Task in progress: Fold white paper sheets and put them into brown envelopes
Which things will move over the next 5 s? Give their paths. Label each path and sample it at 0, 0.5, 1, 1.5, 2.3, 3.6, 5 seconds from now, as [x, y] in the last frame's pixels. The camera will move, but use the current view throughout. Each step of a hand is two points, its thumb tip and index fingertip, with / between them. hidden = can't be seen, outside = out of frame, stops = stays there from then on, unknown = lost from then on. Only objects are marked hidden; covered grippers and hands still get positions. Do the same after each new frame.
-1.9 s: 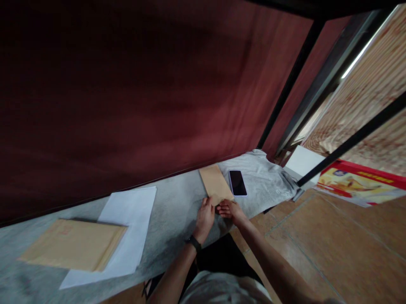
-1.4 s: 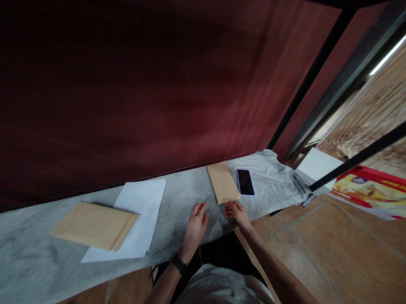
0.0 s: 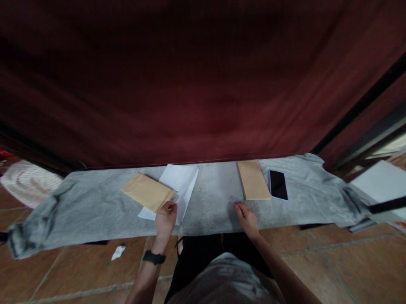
white paper sheet: [182, 190] [216, 195] [221, 195] [218, 194] [218, 198] [220, 182] [221, 199]
left hand: [175, 205]/[178, 206] [234, 216]/[236, 211] [214, 206]/[210, 195] [218, 204]/[217, 192] unknown
right hand: [237, 207]/[233, 208] [234, 198]/[232, 199] [236, 200]/[234, 196] [223, 202]/[223, 190] [228, 203]/[230, 192] [244, 185]/[243, 182] [242, 185]/[242, 185]

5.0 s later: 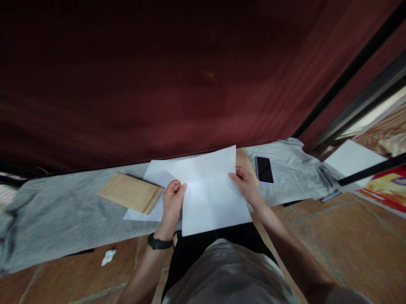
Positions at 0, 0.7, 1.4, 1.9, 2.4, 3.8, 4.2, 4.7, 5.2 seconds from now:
white paper sheet: [210, 191] [207, 188] [208, 187] [209, 193] [207, 188] [206, 179] stops
left hand: [186, 186]/[182, 185] [191, 186]/[188, 180] [210, 220]/[215, 207] [186, 226]/[198, 219] [188, 211]/[190, 208] [188, 178]/[186, 180] [191, 177]/[186, 177] [195, 180]/[191, 174] [206, 187]/[205, 177]
right hand: [231, 175]/[230, 174] [218, 216]/[214, 201] [229, 215]/[218, 205] [236, 216]/[225, 211] [230, 205]/[225, 202] [223, 179]/[223, 173] [209, 185]/[210, 174] [210, 190]/[211, 178] [210, 188]/[211, 178]

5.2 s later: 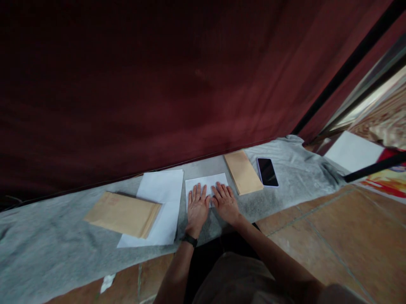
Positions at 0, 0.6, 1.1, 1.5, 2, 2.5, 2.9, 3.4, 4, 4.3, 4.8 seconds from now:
white paper sheet: [207, 187] [207, 187] [209, 190] [210, 193] [214, 197] [209, 199] [212, 201] stops
left hand: [207, 198]/[205, 187] [208, 198]/[205, 187] [211, 199]/[206, 186] [201, 203]/[201, 191] [212, 215]/[212, 202] [225, 199]/[226, 189] [204, 191]/[202, 180] [196, 226]/[206, 213] [197, 233]/[210, 217] [198, 232]/[210, 217] [197, 222]/[205, 212]
right hand: [213, 198]/[212, 187] [210, 189]/[211, 179] [214, 181]/[213, 174] [219, 182]/[217, 182] [226, 205]/[226, 207] [226, 207]/[228, 208] [226, 207]/[227, 207] [230, 209]/[230, 211] [207, 209]/[201, 202] [213, 193]/[208, 185] [237, 211]/[227, 206]

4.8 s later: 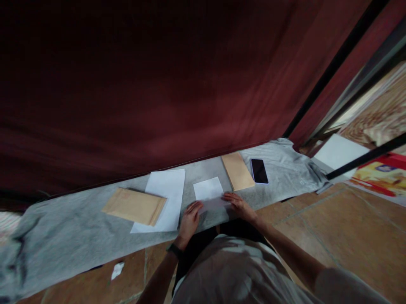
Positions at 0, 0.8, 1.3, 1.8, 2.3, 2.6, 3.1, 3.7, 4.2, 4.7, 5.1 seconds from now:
white paper sheet: [211, 198] [206, 187] [214, 188] [215, 197] [211, 196] [210, 197] [210, 195] [210, 195] [209, 191] [207, 187] [207, 187]
left hand: [197, 213]/[204, 206] [190, 185]/[190, 187] [208, 209]/[216, 202] [204, 216]/[214, 210] [215, 199]/[217, 190] [214, 192]/[216, 183] [207, 216]/[208, 201] [203, 215]/[207, 212] [200, 207]/[201, 205] [196, 191]/[198, 193] [196, 190]/[196, 191]
right hand: [231, 205]/[223, 200] [224, 184]/[226, 187] unknown

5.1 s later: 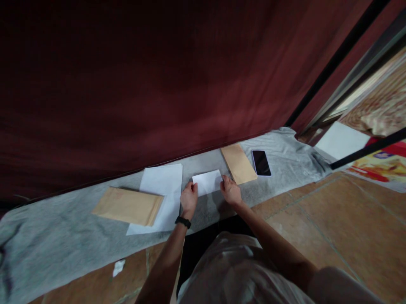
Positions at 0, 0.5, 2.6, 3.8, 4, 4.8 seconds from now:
left hand: [195, 185]/[195, 187] [195, 185]/[194, 185] [196, 192]/[192, 198] [213, 201]/[214, 189] [210, 198]/[210, 187] [203, 195]/[202, 183]
right hand: [222, 183]/[221, 179] [211, 192]/[210, 182] [219, 186]/[218, 187] [215, 197]/[211, 196] [213, 194]/[210, 184] [204, 190]/[201, 182]

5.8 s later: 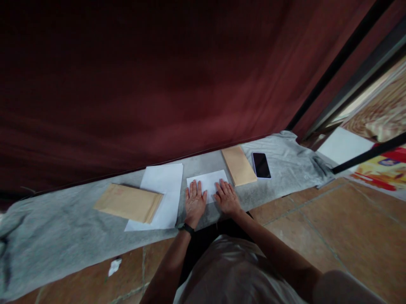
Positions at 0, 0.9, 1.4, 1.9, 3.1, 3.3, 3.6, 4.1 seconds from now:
white paper sheet: [207, 187] [208, 187] [207, 187] [207, 187] [211, 193] [211, 193] [209, 194] [209, 196]
left hand: [204, 193]/[199, 183] [204, 202]/[197, 191] [203, 203]/[195, 191] [203, 203]/[195, 192] [219, 192]/[222, 183] [206, 196]/[208, 186] [204, 225]/[206, 208] [195, 220]/[204, 213]
right hand: [215, 196]/[216, 184] [218, 195]/[219, 183] [223, 184]/[227, 179] [223, 184]/[224, 188] [224, 213]/[214, 207] [225, 213]/[215, 208] [225, 215]/[215, 209] [231, 208]/[222, 205]

